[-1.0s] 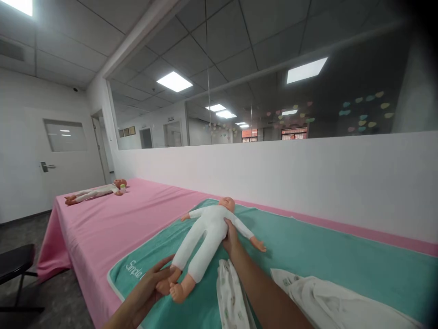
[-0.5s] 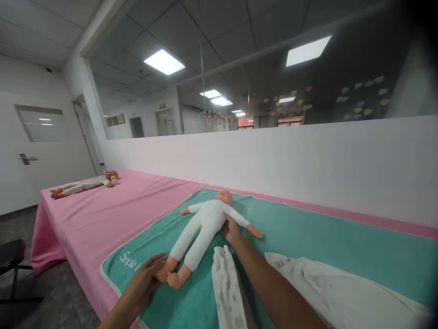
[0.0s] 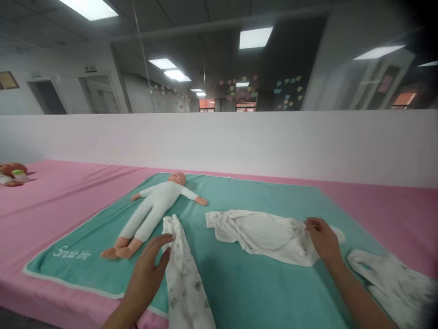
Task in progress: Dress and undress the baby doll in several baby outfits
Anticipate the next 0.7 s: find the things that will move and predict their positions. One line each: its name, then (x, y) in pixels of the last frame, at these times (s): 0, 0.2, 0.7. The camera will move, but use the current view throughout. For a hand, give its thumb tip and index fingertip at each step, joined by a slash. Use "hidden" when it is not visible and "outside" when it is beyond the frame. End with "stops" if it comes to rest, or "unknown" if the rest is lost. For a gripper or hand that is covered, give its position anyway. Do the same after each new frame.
left hand: (169, 251)/(173, 240) (225, 230)/(224, 222) (242, 215)/(239, 215)
right hand: (303, 222)/(303, 221) (315, 233)/(321, 235) (298, 232)/(289, 229)

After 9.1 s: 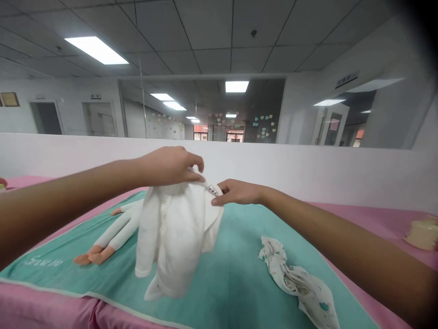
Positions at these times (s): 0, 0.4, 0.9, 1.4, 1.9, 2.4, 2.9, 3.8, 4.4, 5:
white baby shirt with teal print: (179, 233) (209, 216) (209, 276) (212, 250) (212, 241) (211, 237) (213, 239) (210, 241) stops
left hand: (203, 180)/(198, 174) (171, 179)/(174, 178) (191, 235)/(182, 240) (199, 222)/(194, 221) (216, 235)/(219, 228) (226, 270)/(230, 253) (223, 261)/(222, 264) (215, 244)/(216, 237) (218, 231)/(215, 226) (220, 221)/(225, 227)
right hand: (214, 205)/(213, 205) (239, 200)/(242, 200) (244, 246)/(256, 249) (230, 223)/(233, 225) (234, 221)/(237, 220) (251, 231)/(252, 229) (255, 233)/(257, 232) (223, 241)/(221, 239) (249, 232)/(248, 235) (255, 227)/(255, 231)

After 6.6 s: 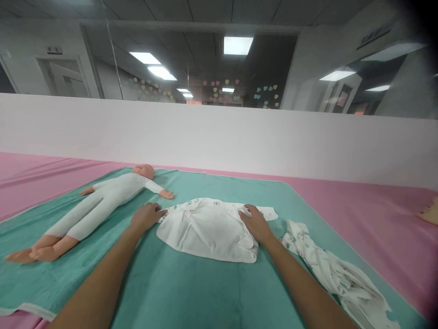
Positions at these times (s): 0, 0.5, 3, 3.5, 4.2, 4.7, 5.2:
baby doll with white cloth body: (115, 192) (115, 192) (128, 179) (218, 213) (229, 222) (225, 221) (232, 229)
white baby shirt with teal print: (209, 229) (208, 230) (215, 230) (215, 230) (199, 233) (193, 233) (199, 235)
left hand: (165, 209)/(161, 210) (162, 201)/(167, 196) (120, 176)/(125, 180) (205, 207)/(206, 208) (182, 206)/(189, 205) (183, 212)/(186, 208) (184, 206)/(185, 208)
right hand: (242, 212)/(243, 206) (238, 215)/(241, 207) (144, 175)/(146, 175) (237, 194)/(222, 199) (252, 206)/(248, 219) (187, 220)/(190, 212) (194, 215)/(201, 213)

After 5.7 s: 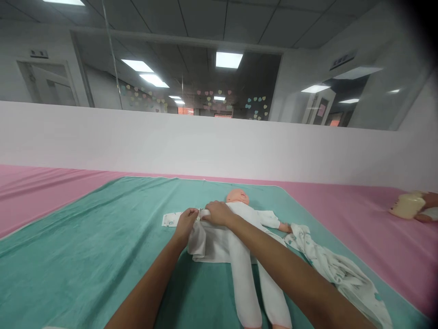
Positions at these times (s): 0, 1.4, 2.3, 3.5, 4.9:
baby doll with white cloth body: (243, 230) (229, 222) (231, 227) (223, 228) (232, 229)
white baby shirt with teal print: (209, 241) (207, 230) (210, 220) (206, 223) (256, 237)
left hand: (199, 211)/(199, 214) (205, 210)/(202, 213) (217, 194)/(214, 194) (223, 197)/(222, 202) (253, 215)/(251, 208)
right hand: (204, 217)/(208, 211) (245, 216)/(246, 216) (245, 222)/(242, 220) (237, 227)/(235, 218) (244, 222)/(238, 216)

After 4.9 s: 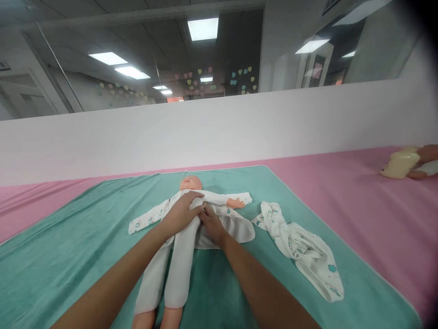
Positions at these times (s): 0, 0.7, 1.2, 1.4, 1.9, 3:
baby doll with white cloth body: (183, 221) (176, 226) (171, 223) (170, 223) (183, 227) (180, 224)
white baby shirt with teal print: (216, 224) (206, 225) (208, 225) (209, 225) (209, 217) (184, 218)
left hand: (202, 204)/(204, 196) (212, 198)/(216, 192) (202, 197)/(209, 196) (206, 199)/(211, 199) (215, 196)/(217, 192) (168, 213)/(176, 215)
right hand: (200, 211)/(198, 205) (227, 215)/(220, 207) unknown

